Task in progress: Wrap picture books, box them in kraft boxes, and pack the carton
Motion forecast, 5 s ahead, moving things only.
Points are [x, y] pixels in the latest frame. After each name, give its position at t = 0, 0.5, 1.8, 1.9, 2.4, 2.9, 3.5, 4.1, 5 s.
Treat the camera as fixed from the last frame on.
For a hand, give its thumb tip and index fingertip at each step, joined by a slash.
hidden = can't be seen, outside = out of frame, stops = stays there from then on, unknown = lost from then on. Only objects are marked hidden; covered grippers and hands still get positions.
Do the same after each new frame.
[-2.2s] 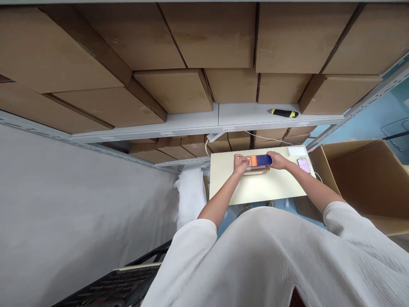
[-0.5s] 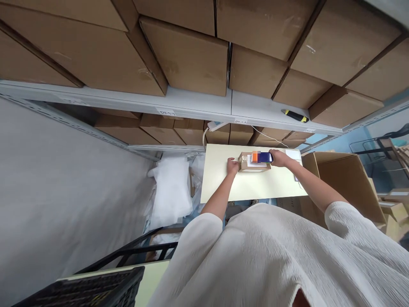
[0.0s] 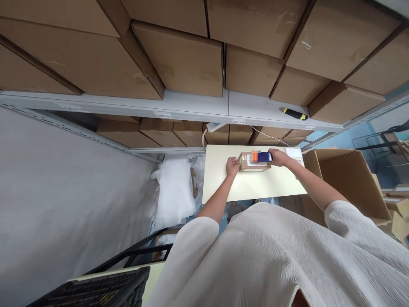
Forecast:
orange and blue tape dispenser: [261, 157] [260, 158] [274, 160] [273, 160] [272, 165] [281, 167] [268, 115] [260, 107] [260, 107]
left hand: [238, 163]/[235, 159] [247, 165]/[247, 150] [246, 167]/[245, 153] [246, 167]/[246, 153] [247, 167]/[247, 153] [245, 167]/[247, 153] [245, 167]/[248, 156] [246, 168]/[250, 157] [287, 166]/[290, 162]
right hand: [270, 162]/[268, 156] [270, 164]/[268, 157] [282, 168]/[278, 160] [279, 167]/[275, 159] [276, 174]/[276, 166] [284, 166]/[284, 169] [275, 123]/[272, 115] [271, 127]/[270, 117] [308, 166]/[304, 164]

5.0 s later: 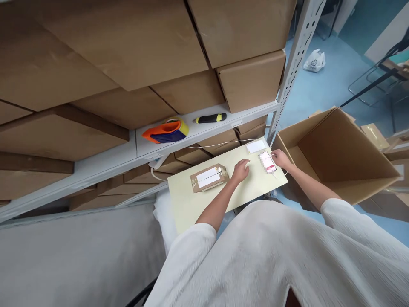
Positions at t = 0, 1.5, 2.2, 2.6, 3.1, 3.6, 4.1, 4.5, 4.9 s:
white adhesive label: [256, 146] [256, 146] [256, 142] [256, 143] [246, 148] [235, 151] [233, 155] [213, 165] [207, 173]
left hand: [247, 167]/[251, 161] [260, 151]/[260, 146] [258, 147]/[257, 142] [251, 149]/[250, 145] [238, 152]/[236, 150] [233, 155]/[233, 151] [227, 160]/[223, 155] [200, 167]/[201, 169] [197, 178]/[193, 177]
right hand: [273, 156]/[270, 155] [265, 145]/[263, 143] [258, 145]/[260, 143] [265, 144]/[260, 145] [266, 147]/[263, 145] [262, 149]/[261, 147] [241, 153]/[241, 153] [220, 160]/[223, 158] [215, 170]/[215, 164]

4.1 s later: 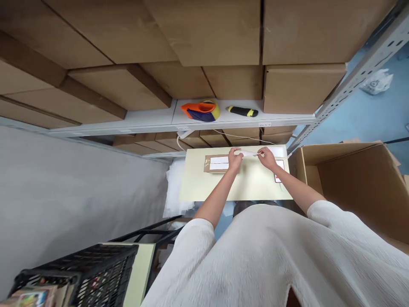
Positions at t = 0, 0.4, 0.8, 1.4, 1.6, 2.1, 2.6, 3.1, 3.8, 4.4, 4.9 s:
small kraft box: [218, 164] [218, 164] [218, 164] [218, 164] [218, 164] [218, 164] [218, 164] [221, 166] [222, 170] [259, 171] [326, 194]
white adhesive label: [249, 153] [228, 155] [220, 160] [220, 164] [221, 164] [222, 165] [222, 164] [222, 165] [224, 168] [260, 169] [325, 191]
left hand: [242, 155]/[240, 150] [216, 152]/[216, 155] [210, 162]/[208, 159] [211, 166]/[211, 161] [212, 167]/[213, 161] [212, 168]/[216, 165] [219, 176]/[220, 162] [216, 175]/[213, 158] [213, 178]/[219, 162] [244, 176]/[255, 161] [306, 195]/[325, 180]
right hand: [257, 155]/[257, 154] [236, 153]/[239, 153] [228, 161]/[230, 155] [231, 165]/[230, 158] [232, 165]/[230, 159] [229, 166]/[229, 162] [222, 175]/[225, 161] [229, 174]/[231, 158] [231, 179]/[231, 159] [264, 183]/[268, 164] [325, 207]/[343, 190]

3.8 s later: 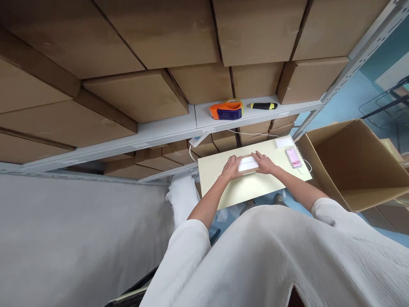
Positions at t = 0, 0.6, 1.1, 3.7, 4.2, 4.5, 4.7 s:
small kraft box: [247, 165] [289, 154] [350, 157] [311, 192] [317, 196] stops
white adhesive label: [247, 163] [287, 152] [347, 155] [311, 192] [318, 196] stops
left hand: [240, 174]/[242, 158] [273, 162]/[281, 145] [328, 163]/[341, 145] [303, 184]/[301, 182] [308, 181]/[309, 181] stops
right hand: [256, 171]/[251, 153] [293, 163]/[293, 145] [345, 167]/[354, 149] [309, 195]/[309, 194] unknown

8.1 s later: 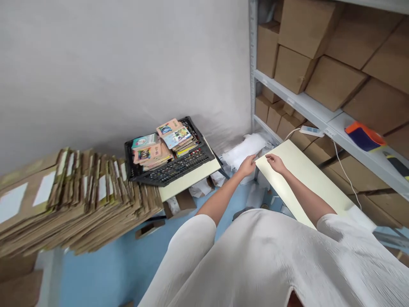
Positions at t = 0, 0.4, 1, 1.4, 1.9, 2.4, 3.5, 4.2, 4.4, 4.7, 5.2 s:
small bunch of picture books: [177, 136] [177, 136] [177, 136] [176, 140] [178, 136] [237, 134] [296, 170] [287, 174] [288, 172] [289, 171] [291, 169]
left hand: [254, 163]/[257, 156] [225, 159]/[226, 151] [173, 147]/[175, 140] [174, 148]/[178, 144] [169, 144]/[176, 138] [226, 136]/[233, 135] [287, 167]/[293, 172] [278, 173]/[285, 175] stops
right hand: [268, 159]/[264, 157] [238, 153]/[234, 151] [186, 141]/[180, 138] [186, 142]/[182, 140] [184, 136]/[184, 135] [242, 136]/[241, 137] [298, 180]/[296, 178] [287, 187]/[289, 179] [285, 184]/[290, 178] [285, 184]/[289, 179] [285, 184]/[285, 178]

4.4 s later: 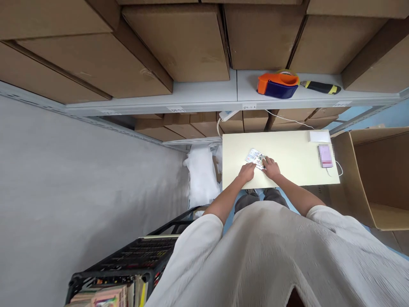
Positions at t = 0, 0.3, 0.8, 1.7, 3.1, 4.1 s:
small bunch of picture books: [256, 159] [255, 157] [254, 154] [247, 151] stops
left hand: [252, 171]/[257, 165] [251, 171]/[256, 163] [252, 171]/[255, 162] [244, 173]/[248, 159] [248, 172]/[252, 159] [250, 173]/[253, 160]
right hand: [263, 170]/[262, 160] [263, 169]/[261, 161] [263, 170]/[259, 164] [259, 171]/[253, 162] [253, 158]/[257, 159] [251, 157]/[256, 155]

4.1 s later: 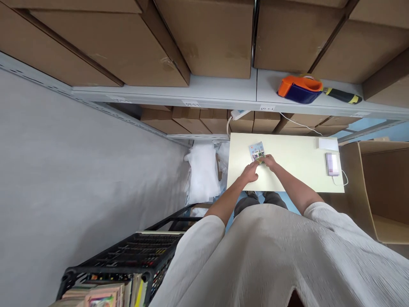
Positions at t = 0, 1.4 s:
right hand: [259, 159]/[263, 157] [263, 167]/[262, 162]

